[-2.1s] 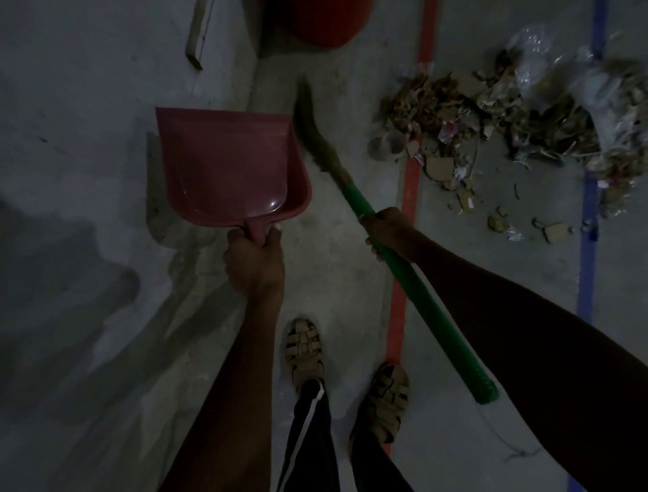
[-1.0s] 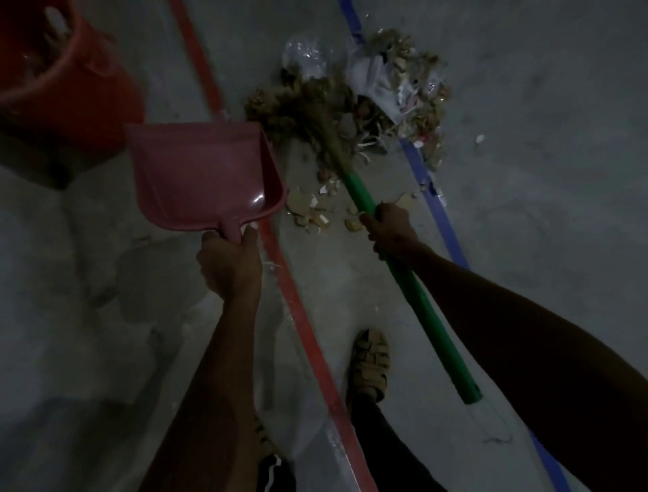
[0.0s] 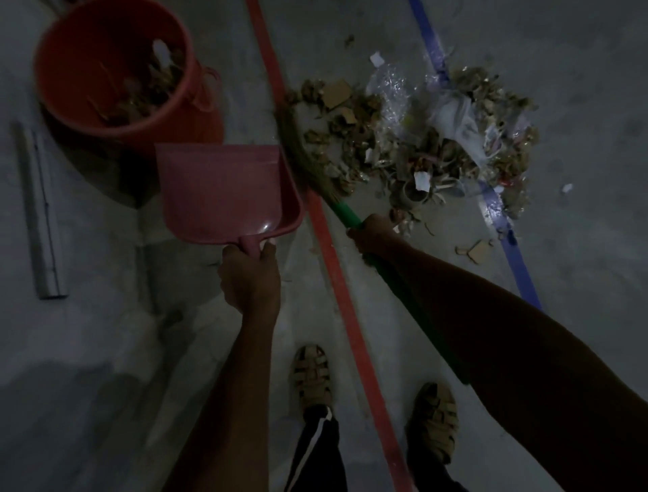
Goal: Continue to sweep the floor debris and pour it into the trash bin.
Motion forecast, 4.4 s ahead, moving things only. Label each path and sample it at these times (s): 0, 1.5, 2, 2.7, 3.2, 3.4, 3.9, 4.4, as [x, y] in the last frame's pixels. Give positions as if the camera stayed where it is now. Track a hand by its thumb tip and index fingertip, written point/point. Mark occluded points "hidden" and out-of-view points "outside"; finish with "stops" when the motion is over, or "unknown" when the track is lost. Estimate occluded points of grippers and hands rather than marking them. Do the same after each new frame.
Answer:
pink plastic dustpan: [230, 196] [152, 134] [153, 54] outside outside outside outside outside
grass broom with green handle: [362, 231] [341, 257] [317, 163] [301, 101] [325, 124] [341, 120] [333, 51] [326, 75]
pile of cardboard and paper scraps: [415, 137] [403, 129] [412, 111] [417, 118] [439, 132] [448, 135] [450, 141] [450, 141]
crumpled clear plastic wrap: [389, 96] [389, 96] [389, 96] [389, 96] [413, 88] hidden hidden hidden
left hand: [272, 235]/[253, 253] [188, 189]/[170, 203] [186, 119]/[166, 137] [217, 12]/[199, 30] [211, 5]/[191, 18] outside/[202, 11] outside/[205, 12] [222, 8]/[205, 21]
right hand: [351, 231]/[359, 240] [332, 246]/[337, 257] [305, 161]/[317, 181] [294, 91]/[296, 106] [320, 111]/[323, 126] [341, 101]/[338, 119] [334, 29]/[332, 50] [325, 62]/[325, 75]

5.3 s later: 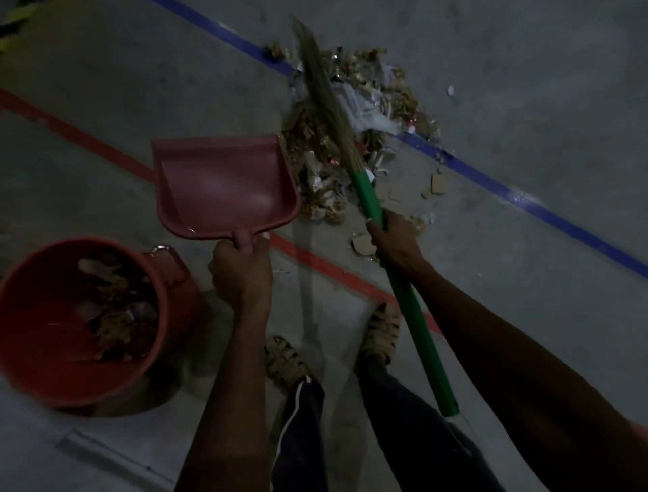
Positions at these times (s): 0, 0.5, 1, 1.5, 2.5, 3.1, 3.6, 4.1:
pink plastic dustpan: [225, 189] [336, 211] [397, 217] [377, 259] [297, 266] [292, 246] [312, 297] [377, 404]
grass broom with green handle: [375, 215] [510, 245] [460, 281] [495, 271] [444, 311] [403, 301] [433, 329] [478, 353]
pile of cardboard and paper scraps: [349, 127] [349, 127] [365, 119] [349, 139] [349, 139] [345, 143] [339, 129] [339, 129]
left hand: [266, 228]/[250, 249] [366, 255]/[347, 274] [413, 267]/[393, 282] [399, 310]/[375, 325] [314, 321]/[306, 345] [312, 293]/[294, 305] [345, 344]/[312, 351] [415, 437]/[399, 452]
right hand: [371, 219]/[373, 222] [502, 250]/[503, 257] [456, 273]/[455, 278] [488, 277]/[485, 284] [435, 307]/[435, 316] [398, 295]/[397, 303] [424, 327]/[430, 324] [469, 358]/[470, 354]

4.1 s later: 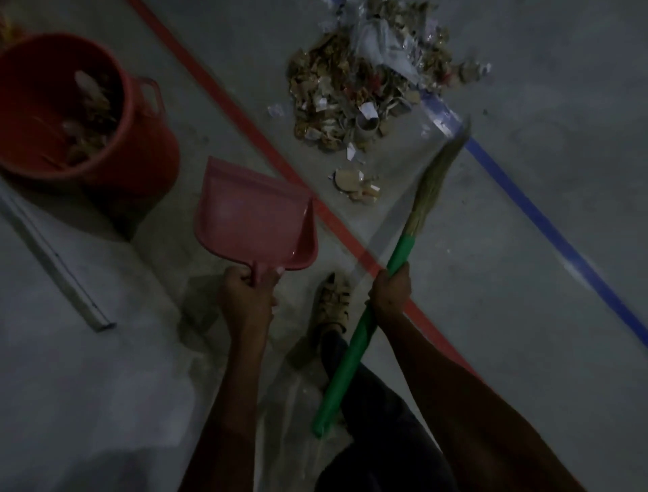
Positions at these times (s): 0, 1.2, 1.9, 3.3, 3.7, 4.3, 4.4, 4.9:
pink plastic dustpan: [257, 219] [383, 186] [409, 56] [399, 137] [382, 166] [367, 207] [361, 207] [359, 206]
grass broom with green handle: [395, 269] [514, 187] [512, 46] [429, 69] [419, 106] [410, 109] [409, 116] [412, 104]
left hand: [281, 267]/[262, 276] [421, 236]/[398, 249] [438, 103]/[411, 112] [399, 173]/[388, 170] [384, 203]/[367, 205] [371, 230]/[353, 235] [364, 228]/[343, 235] [364, 226]/[338, 238]
right hand: [384, 270]/[388, 268] [506, 201]/[522, 186] [503, 72]/[517, 48] [428, 95]/[431, 76] [418, 117]/[420, 104] [410, 128]/[413, 115] [409, 131]/[411, 118] [410, 124]/[422, 106]

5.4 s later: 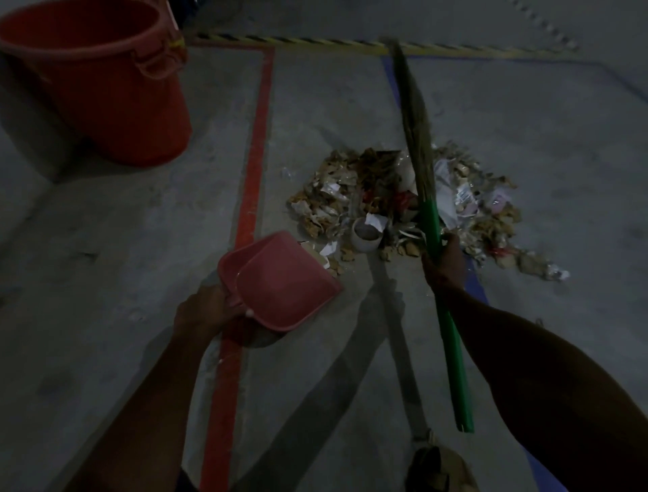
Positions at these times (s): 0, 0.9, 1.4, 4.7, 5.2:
pink plastic dustpan: [279, 281] [314, 258] [321, 254] hidden [306, 266]
grass broom with green handle: [432, 233] [461, 254] [445, 257] [367, 250] [396, 268]
white printed plastic bag: [443, 193] [443, 193] [443, 193] [280, 211] [275, 221]
crumpled clear plastic wrap: hidden hidden hidden [205, 155] [165, 230]
left hand: [260, 310]/[229, 298] [296, 285]/[276, 267] [301, 280]/[286, 254] unknown
right hand: [423, 254]/[441, 245] [461, 273]/[465, 257] [442, 274]/[450, 259] [392, 292]/[394, 268] [394, 287]/[400, 264]

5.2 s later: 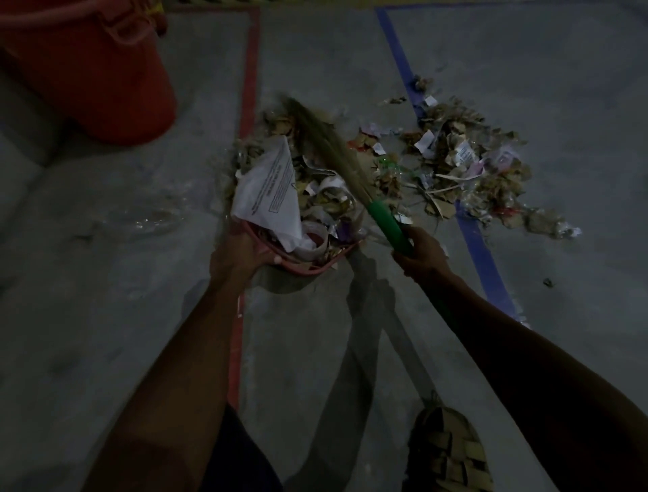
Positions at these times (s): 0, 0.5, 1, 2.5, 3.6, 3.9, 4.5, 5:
pink plastic dustpan: [302, 235] [299, 235] [297, 237] hidden outside outside outside outside
grass broom with green handle: [395, 233] [339, 212] [393, 228] hidden outside outside outside outside
white printed plastic bag: [269, 193] [248, 202] [244, 205] [251, 234] stops
left hand: [290, 258]/[259, 232] [286, 260]/[260, 250] [283, 262]/[256, 245] unknown
right hand: [394, 253]/[399, 229] [371, 251]/[368, 229] [401, 253]/[405, 231] unknown

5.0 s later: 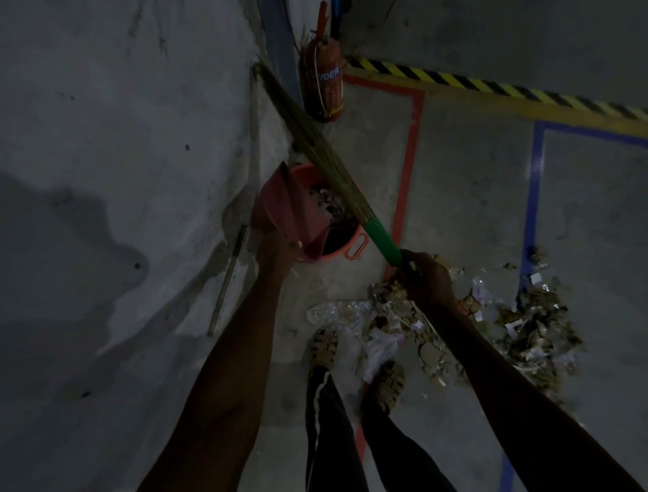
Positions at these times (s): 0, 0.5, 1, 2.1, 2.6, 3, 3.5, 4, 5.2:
pink plastic dustpan: [294, 211] [341, 261] [336, 339] [290, 400] [319, 401] [347, 414] [369, 421] [342, 359] [329, 362]
grass broom with green handle: [377, 231] [442, 281] [455, 394] [343, 431] [398, 434] [444, 469] outside [408, 402] [395, 411]
pile of cardboard and paper scraps: [481, 330] [481, 330] [481, 330] [481, 330] [481, 332] [496, 340] [507, 367] [492, 358] [492, 358]
white printed plastic bag: [379, 352] [379, 352] [379, 352] [379, 352] [380, 374] [411, 385] stops
crumpled clear plastic wrap: [338, 314] [338, 314] [338, 314] [338, 314] [378, 337] [388, 388] [388, 388] [389, 352] [429, 365]
left hand: [303, 240]/[284, 241] [351, 307]/[336, 305] [331, 385]/[314, 383] [300, 429]/[287, 424] [327, 429]/[311, 423] [352, 443]/[335, 438] [372, 453]/[353, 450] [342, 390]/[327, 388] [324, 396]/[309, 397]
right hand: [396, 269]/[400, 250] [456, 317]/[459, 298] [448, 437]/[467, 410] [340, 439]/[341, 426] [391, 429]/[394, 429] [441, 456]/[441, 458] [472, 484]/[473, 478] [403, 390]/[404, 392] [392, 394]/[391, 397]

